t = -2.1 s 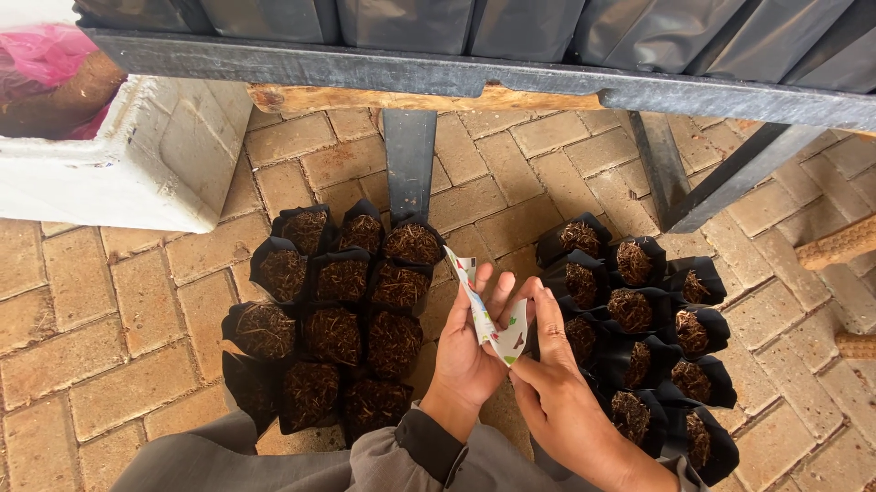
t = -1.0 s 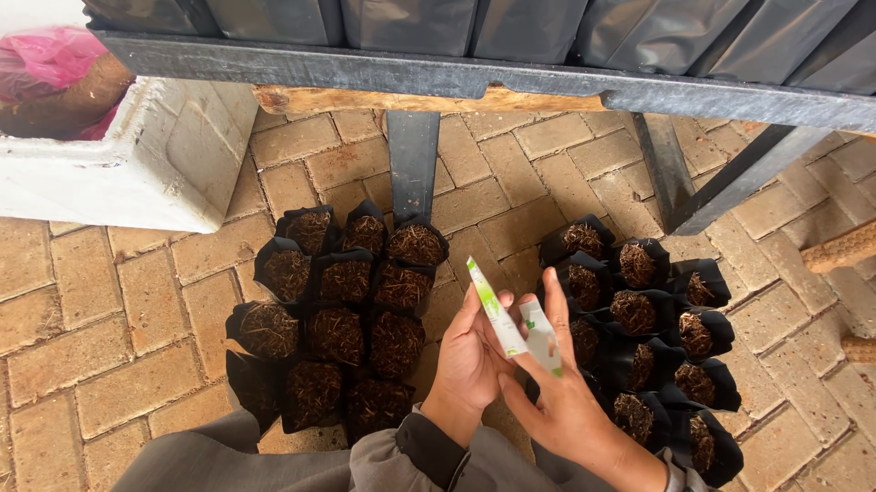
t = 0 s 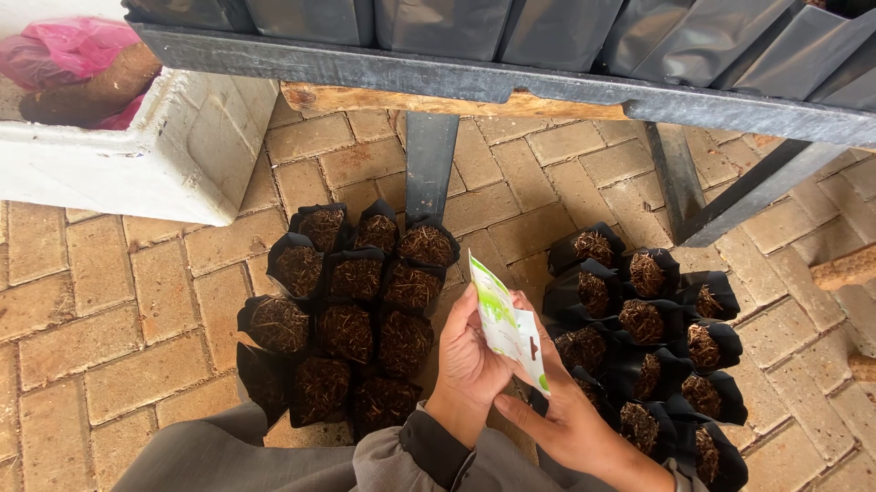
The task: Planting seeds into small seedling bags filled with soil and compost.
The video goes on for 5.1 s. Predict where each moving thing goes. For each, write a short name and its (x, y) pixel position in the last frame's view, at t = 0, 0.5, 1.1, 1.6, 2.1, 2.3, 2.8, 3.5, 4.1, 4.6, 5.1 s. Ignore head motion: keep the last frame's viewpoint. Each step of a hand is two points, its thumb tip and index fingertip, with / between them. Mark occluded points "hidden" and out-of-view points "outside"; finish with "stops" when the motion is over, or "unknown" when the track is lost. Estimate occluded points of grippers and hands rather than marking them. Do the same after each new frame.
white and green seed packet: (505, 325) (506, 320) (518, 323) (539, 331) (526, 328) (511, 327) (524, 329) (514, 311) (521, 316) (531, 348) (504, 340)
left hand: (470, 286)/(501, 285) (466, 285)/(490, 280) (478, 289)/(506, 285) (498, 298)/(517, 292) (484, 294)/(513, 288) (469, 289)/(499, 289) (481, 295)/(497, 294) (469, 284)/(503, 275) (475, 293)/(514, 281) (497, 303)/(529, 299) (472, 298)/(486, 295)
right hand: (495, 401)/(515, 312) (506, 390)/(496, 349) (509, 397)/(493, 341) (517, 394)/(530, 297) (512, 409)/(512, 328) (503, 411)/(497, 330) (497, 401)/(502, 316) (510, 394)/(504, 339) (513, 371)/(529, 316) (546, 343)/(553, 280) (533, 361)/(526, 343)

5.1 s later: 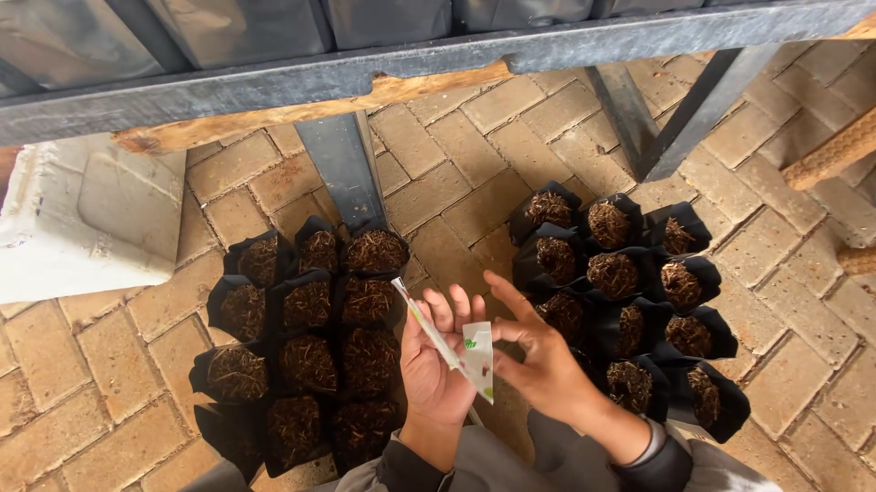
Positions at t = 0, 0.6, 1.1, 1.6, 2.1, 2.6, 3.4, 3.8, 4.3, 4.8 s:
white and green seed packet: (449, 344) (405, 352) (386, 366) (394, 366) (396, 365) (402, 364) (468, 343) (460, 340) (449, 346) (423, 334)
left hand: (409, 308)/(419, 303) (373, 320)/(383, 322) (352, 339)/(367, 339) (361, 338)/(378, 336) (367, 338)/(383, 336) (374, 337)/(385, 333) (428, 307)/(446, 292) (430, 325)/(449, 307) (424, 324)/(440, 311) (400, 313)/(405, 310)
right hand: (482, 358)/(471, 342) (562, 218)/(564, 216) (557, 216)/(559, 212) (601, 236)/(604, 230) (628, 227)/(630, 224) (662, 244)/(667, 237) (483, 388)/(479, 365) (460, 383)/(475, 352) (456, 374)/(461, 355) (546, 274)/(549, 269)

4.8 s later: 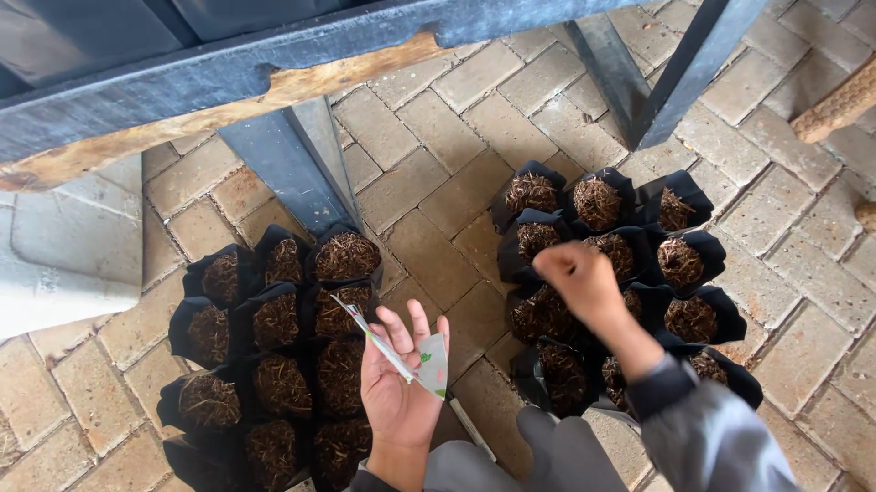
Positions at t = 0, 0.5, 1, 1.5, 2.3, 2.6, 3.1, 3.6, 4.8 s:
white and green seed packet: (397, 355) (380, 362) (378, 361) (386, 362) (398, 354) (422, 344) (429, 356) (420, 375) (405, 358)
left hand: (371, 333)/(373, 331) (351, 344)/(354, 339) (351, 341)/(353, 339) (359, 343)/(362, 338) (370, 335)/(379, 324) (386, 331)/(394, 315) (388, 335)/(398, 328) (401, 344)/(411, 338) (375, 335)/(387, 324)
right hand: (535, 267)/(539, 261) (539, 247)/(544, 245) (603, 251)/(611, 247) (614, 250)/(617, 248) (657, 251)/(659, 242) (502, 398)/(487, 380) (462, 424)/(445, 395) (467, 424)/(459, 401) (544, 311)/(543, 301)

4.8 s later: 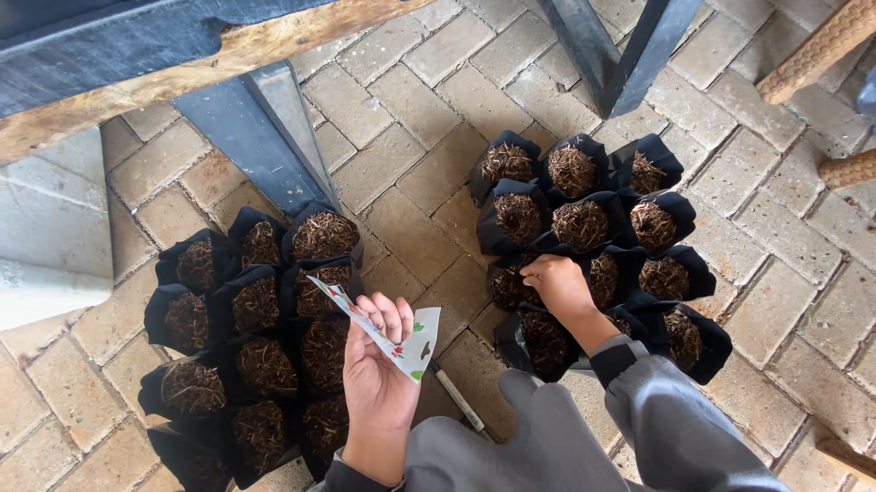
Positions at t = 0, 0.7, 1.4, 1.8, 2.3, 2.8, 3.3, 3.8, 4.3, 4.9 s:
white and green seed packet: (383, 335) (400, 317) (374, 308) (351, 313) (328, 327) (353, 322) (337, 352) (342, 377) (367, 375) (358, 353)
left hand: (351, 314)/(362, 302) (379, 307)/(390, 292) (372, 307)/(385, 293) (356, 317)/(365, 300) (343, 322)/(346, 305) (349, 324)/(361, 310) (326, 326)/(339, 322) (299, 343)/(308, 337) (334, 336)/(342, 337) (329, 317)/(344, 315)
right hand: (524, 281)/(523, 272) (455, 373)/(442, 332) (408, 372)/(411, 358) (400, 375)/(400, 322) (391, 377)/(387, 341) (396, 366)/(382, 333) (392, 380)/(374, 316) (362, 441)/(339, 350) (355, 446)/(361, 339) (359, 441)/(367, 308)

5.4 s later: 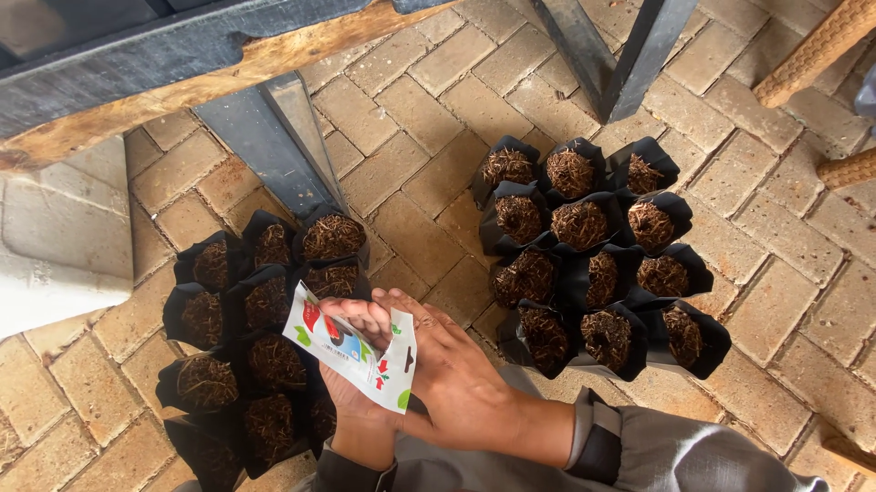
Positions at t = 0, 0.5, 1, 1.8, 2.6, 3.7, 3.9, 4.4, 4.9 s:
white and green seed packet: (352, 347) (369, 338) (379, 329) (353, 325) (344, 330) (351, 323) (353, 322) (371, 315) (390, 315)
left hand: (319, 313)/(335, 311) (353, 315)/(364, 312) (365, 319)/(379, 314) (345, 315)/(362, 307) (336, 316)/(349, 308) (339, 314)/(353, 302) (339, 313)/(353, 299) (371, 315)/(374, 290) (374, 313)/(389, 286)
right hand: (386, 413)/(374, 331) (404, 377)/(391, 347) (409, 358)/(396, 329) (594, 271)/(597, 269) (651, 269)/(654, 267) (679, 331)/(677, 327) (676, 339)/(676, 332) (525, 385)/(497, 351) (445, 372)/(396, 329)

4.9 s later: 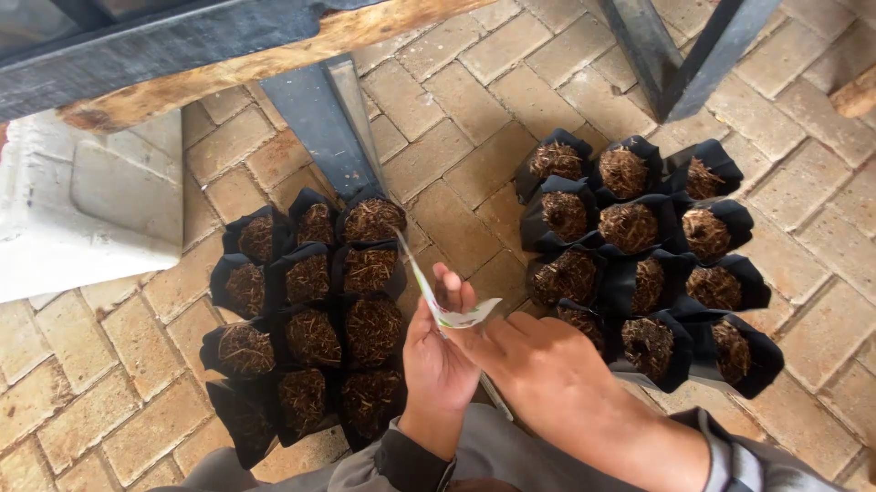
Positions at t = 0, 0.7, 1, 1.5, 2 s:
white and green seed packet: (438, 298) (435, 323) (436, 337) (467, 341) (434, 316)
left hand: (423, 295)/(439, 270) (404, 301)/(419, 287) (405, 311)/(407, 294) (419, 312)/(431, 307) (399, 299)/(414, 282)
right hand: (496, 359)/(453, 311) (463, 382)/(465, 367) (468, 389)/(466, 377) (475, 383)/(474, 372) (480, 371)/(461, 347)

